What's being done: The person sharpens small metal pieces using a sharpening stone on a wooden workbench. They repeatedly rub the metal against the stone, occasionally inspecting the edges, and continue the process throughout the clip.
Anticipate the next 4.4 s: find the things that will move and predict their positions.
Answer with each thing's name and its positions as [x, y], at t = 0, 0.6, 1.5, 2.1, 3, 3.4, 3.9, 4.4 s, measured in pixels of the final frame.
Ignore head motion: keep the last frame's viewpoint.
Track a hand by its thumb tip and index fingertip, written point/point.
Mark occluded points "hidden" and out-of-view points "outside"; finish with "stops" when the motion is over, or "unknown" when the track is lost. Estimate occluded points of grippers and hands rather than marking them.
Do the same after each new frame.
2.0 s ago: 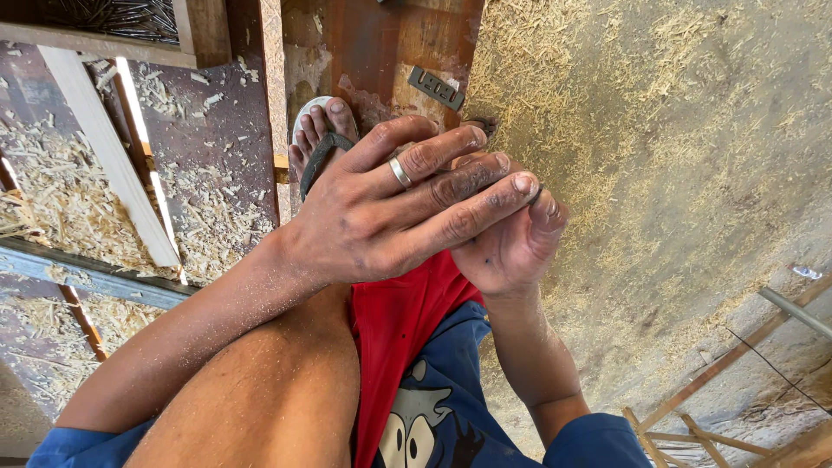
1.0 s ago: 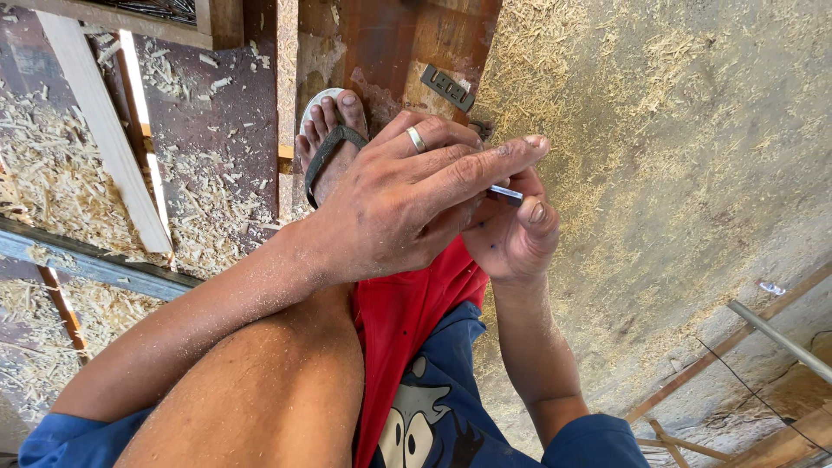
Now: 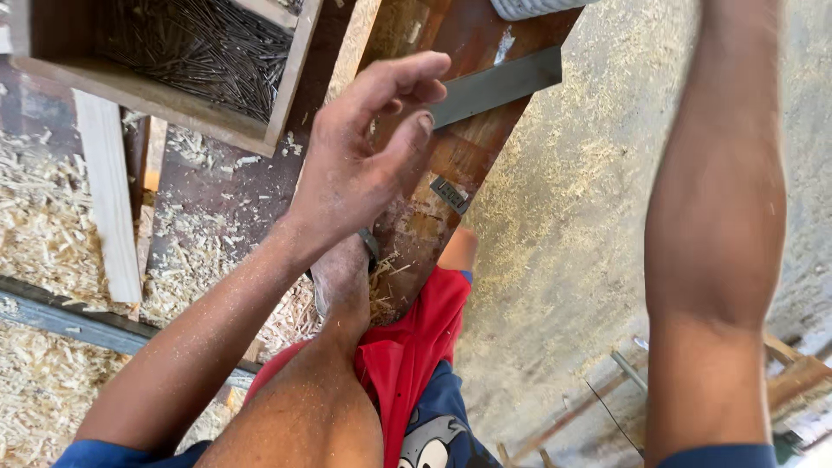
small metal planer blade with holder: [530, 123] [494, 98] [461, 68] [449, 95] [476, 90] [497, 61] [498, 59] [454, 127]
left hand: [424, 112]/[447, 53] [406, 65]/[416, 43] [449, 61]/[442, 49] [427, 79]/[431, 64] [427, 76]/[430, 68] [423, 79]/[433, 81] [425, 72]/[434, 70] [427, 77]/[443, 73]
right hand: [647, 93]/[644, 61] [517, 88]/[501, 88] [455, 95]/[472, 63] [498, 61]/[534, 21] [466, 90]/[499, 55] [464, 103]/[491, 69] [480, 65]/[505, 24] [487, 51]/[514, 10]

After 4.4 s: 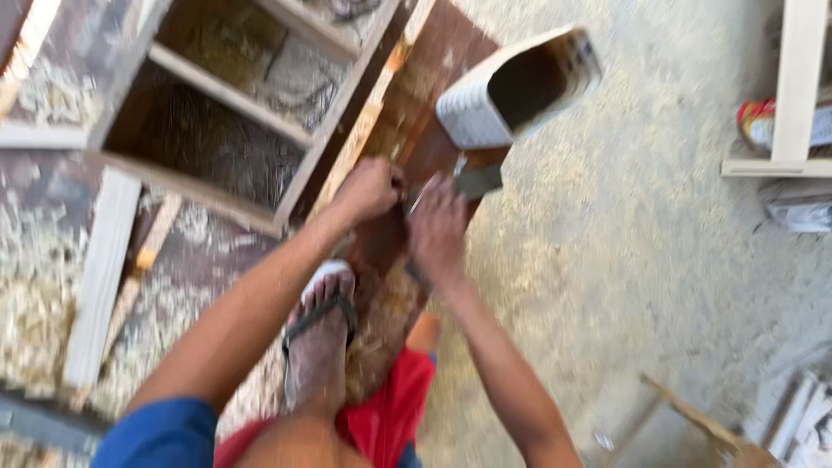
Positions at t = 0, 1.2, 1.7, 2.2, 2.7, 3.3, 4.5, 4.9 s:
small metal planer blade with holder: [419, 204] [416, 164] [420, 173] [425, 182] [430, 191] [418, 189] [442, 173] [426, 199]
right hand: [442, 147]/[461, 120] [416, 186]/[424, 164] unknown

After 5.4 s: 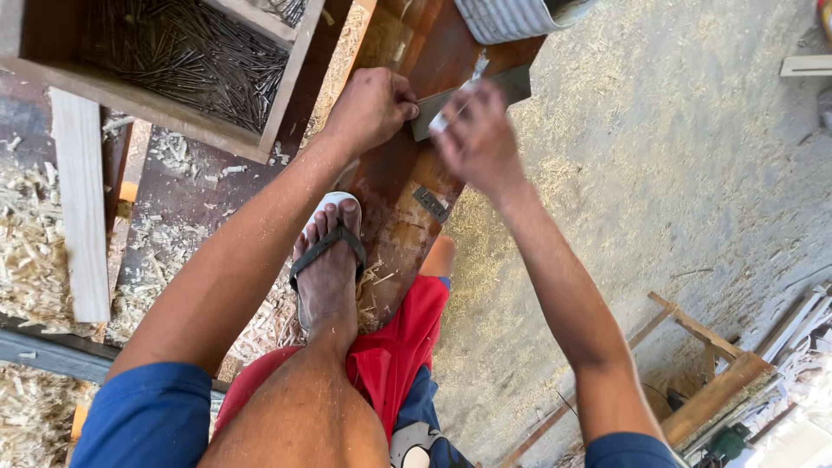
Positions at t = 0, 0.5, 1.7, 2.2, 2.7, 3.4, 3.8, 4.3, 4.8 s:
small metal planer blade with holder: [451, 112] [442, 122] [442, 97] [424, 130] [447, 97] [416, 131] [464, 82] [419, 123] [467, 83]
left hand: [415, 103]/[411, 98] [412, 103]/[409, 99] [407, 99]/[402, 91] [405, 89]/[403, 82] [395, 97]/[393, 90] stops
right hand: [438, 124]/[449, 108] [426, 135]/[437, 120] [439, 106]/[460, 88] [418, 132]/[437, 94] [427, 130]/[442, 100] [417, 131]/[431, 97] [436, 116]/[456, 86] [415, 127]/[431, 92] [434, 117]/[454, 85]

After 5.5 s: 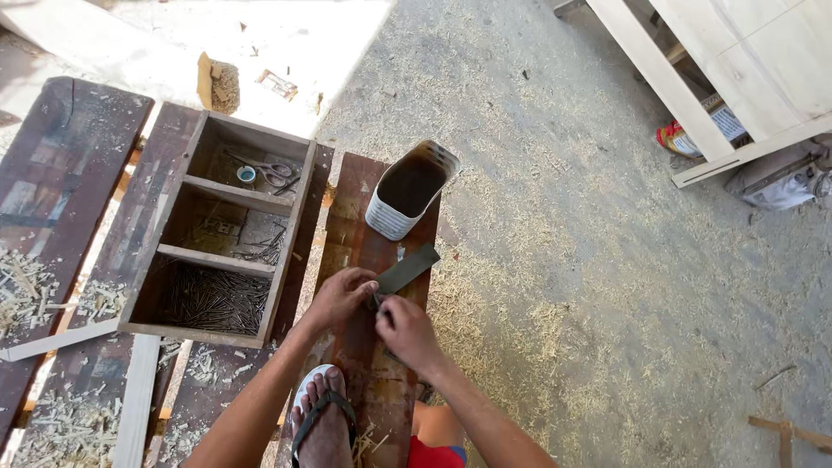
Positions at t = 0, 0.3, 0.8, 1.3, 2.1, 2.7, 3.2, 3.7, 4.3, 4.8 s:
small metal planer blade with holder: [381, 306] [396, 295] [393, 291] [383, 302] [381, 302] [385, 298] [384, 304] [379, 311] [379, 311] [392, 283]
left hand: [373, 286]/[373, 279] [390, 299]/[392, 301] [383, 296]/[394, 291] [368, 282]/[364, 277] [364, 286]/[360, 282] [363, 292]/[359, 290] [363, 284]/[361, 280] [366, 283]/[364, 281] [368, 282]/[366, 279] [369, 277]/[368, 275]
right hand: [382, 317]/[386, 309] [400, 298]/[404, 287] [378, 317]/[396, 292] [380, 313]/[385, 296] [385, 299]/[384, 295] [394, 299]/[389, 299] [391, 306]/[392, 299] [379, 313]/[383, 300] [384, 315]/[382, 310] [387, 286]/[390, 283]

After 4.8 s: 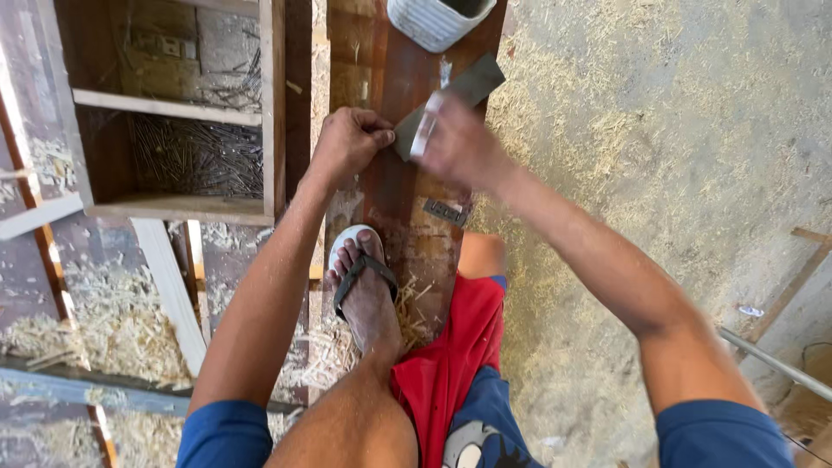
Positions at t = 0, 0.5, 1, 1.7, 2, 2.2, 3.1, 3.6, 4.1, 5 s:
small metal planer blade with holder: [426, 126] [430, 118] [421, 125] [426, 102] [428, 105] [436, 112] [475, 169] [522, 228] [526, 238] [540, 262]
left hand: [394, 119]/[393, 115] [391, 121]/[391, 114] [390, 114]/[387, 107] [391, 109]/[391, 103] [380, 73]/[382, 65] outside [461, 178]/[465, 161] [484, 242]/[503, 216] [492, 244]/[514, 225] [525, 268]/[552, 236]
right hand: [420, 131]/[423, 126] [419, 124]/[433, 120] [413, 127]/[428, 119] [421, 134]/[427, 128] [412, 138]/[424, 119] [414, 165]/[424, 154] [496, 166]/[464, 156] [557, 233]/[509, 213] [561, 250]/[516, 225] [572, 267]/[524, 250]

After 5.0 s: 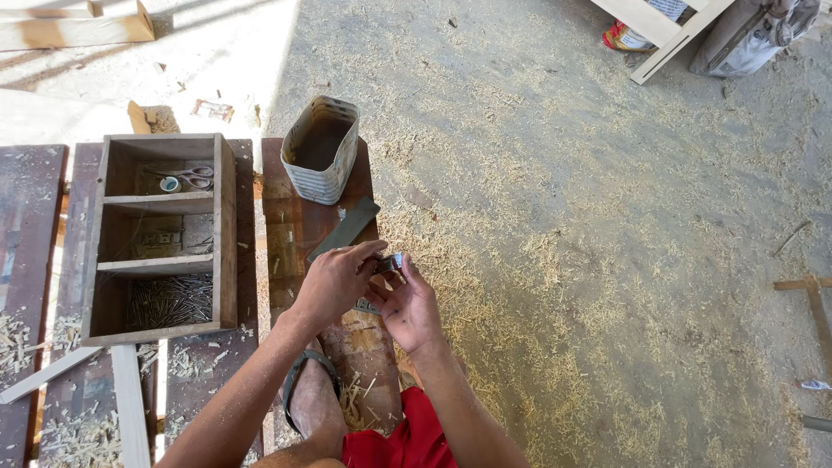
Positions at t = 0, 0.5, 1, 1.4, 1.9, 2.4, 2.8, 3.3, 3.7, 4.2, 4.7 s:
small metal planer blade with holder: [389, 263] [379, 275] [377, 273] [368, 280] [387, 267] [386, 273] [380, 296] [383, 298] [384, 290] [371, 291] [353, 291]
left hand: [374, 264]/[384, 240] [370, 275]/[383, 246] [372, 271]/[385, 242] [373, 263]/[384, 239] [371, 279]/[382, 263] [364, 280]/[373, 270] [358, 298]/[368, 289] [367, 302]/[373, 295] [363, 290]/[372, 282] [361, 310]/[349, 295] [339, 297]/[330, 300]
right hand: [408, 258]/[386, 265] [404, 264]/[373, 265] [397, 266]/[370, 263] [393, 268]/[368, 266] [411, 260]/[384, 259] [411, 270]/[389, 267] [394, 295]/[391, 285] [391, 302]/[389, 287] [386, 308]/[391, 273] [373, 304]/[373, 277] [355, 305]/[354, 278]

